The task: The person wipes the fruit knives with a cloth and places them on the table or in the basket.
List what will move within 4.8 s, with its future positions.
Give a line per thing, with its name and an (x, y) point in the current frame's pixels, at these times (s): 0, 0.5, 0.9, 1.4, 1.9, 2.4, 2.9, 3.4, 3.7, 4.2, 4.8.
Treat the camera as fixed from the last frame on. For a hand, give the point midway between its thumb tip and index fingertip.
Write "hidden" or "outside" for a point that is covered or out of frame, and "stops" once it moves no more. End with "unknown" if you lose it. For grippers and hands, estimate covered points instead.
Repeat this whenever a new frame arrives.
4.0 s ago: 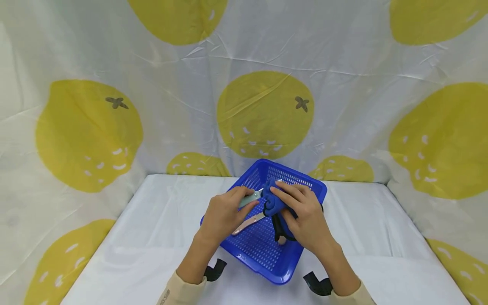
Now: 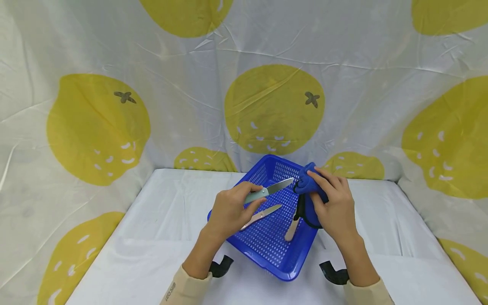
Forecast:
blue cloth with black trim: (308, 194) (294, 197) (279, 205) (278, 206) (285, 203) (304, 194) (300, 195) (278, 206) (276, 208) (279, 206) (308, 195)
right hand: (305, 182) (290, 189) (273, 200) (271, 200) (280, 195) (300, 185) (297, 188) (274, 202) (272, 203) (274, 200) (304, 185)

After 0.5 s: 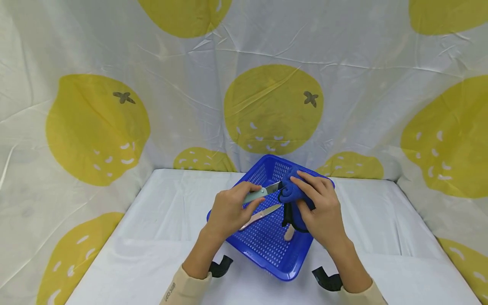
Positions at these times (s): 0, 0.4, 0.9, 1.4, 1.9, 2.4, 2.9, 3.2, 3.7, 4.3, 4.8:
blue cloth with black trim: (294, 197) (278, 204) (277, 206) (284, 203) (303, 194) (299, 195) (277, 206) (276, 208) (278, 206) (307, 195) (293, 199)
right hand: (289, 188) (272, 199) (270, 200) (279, 195) (299, 185) (296, 187) (273, 201) (271, 203) (273, 199) (303, 185) (288, 192)

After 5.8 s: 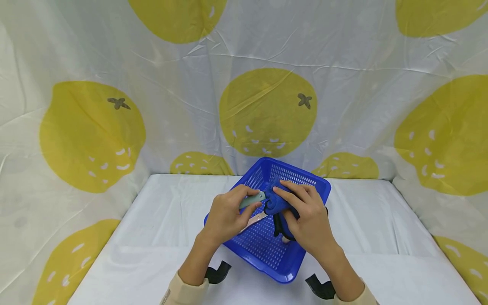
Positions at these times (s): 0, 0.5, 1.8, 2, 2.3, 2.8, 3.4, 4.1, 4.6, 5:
blue cloth with black trim: (278, 204) (294, 198) (300, 197) (291, 200) (281, 205) (275, 205) (280, 204) (304, 191) (289, 198) (274, 205)
right hand: (273, 199) (290, 190) (296, 189) (289, 192) (277, 198) (269, 200) (275, 197) (299, 183) (284, 191) (270, 201)

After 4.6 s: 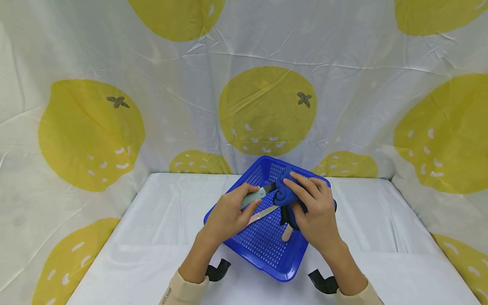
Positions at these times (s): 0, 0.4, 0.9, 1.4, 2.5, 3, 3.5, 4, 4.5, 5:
blue cloth with black trim: (288, 197) (273, 204) (276, 204) (285, 200) (284, 201) (271, 206) (272, 206) (280, 203) (291, 196) (304, 192)
right hand: (283, 190) (269, 200) (271, 198) (279, 192) (279, 193) (266, 202) (267, 199) (274, 195) (287, 188) (300, 183)

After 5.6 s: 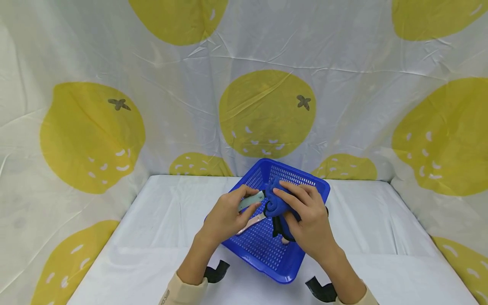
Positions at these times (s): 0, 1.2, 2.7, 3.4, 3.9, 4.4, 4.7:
blue cloth with black trim: (278, 206) (281, 205) (276, 207) (278, 206) (285, 205) (296, 197) (309, 194)
right hand: (274, 200) (275, 196) (272, 201) (271, 200) (279, 195) (292, 188) (307, 182)

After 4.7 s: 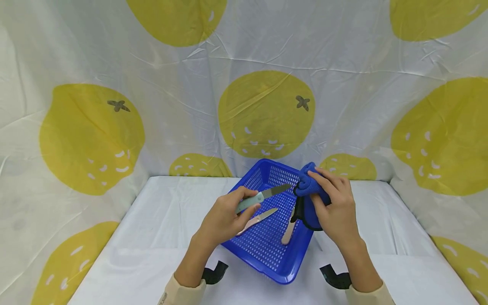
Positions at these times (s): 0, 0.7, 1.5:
fruit knife with mint-green handle: (262, 197) (254, 189) (252, 213)
left hand: (252, 203) (243, 195) (247, 202)

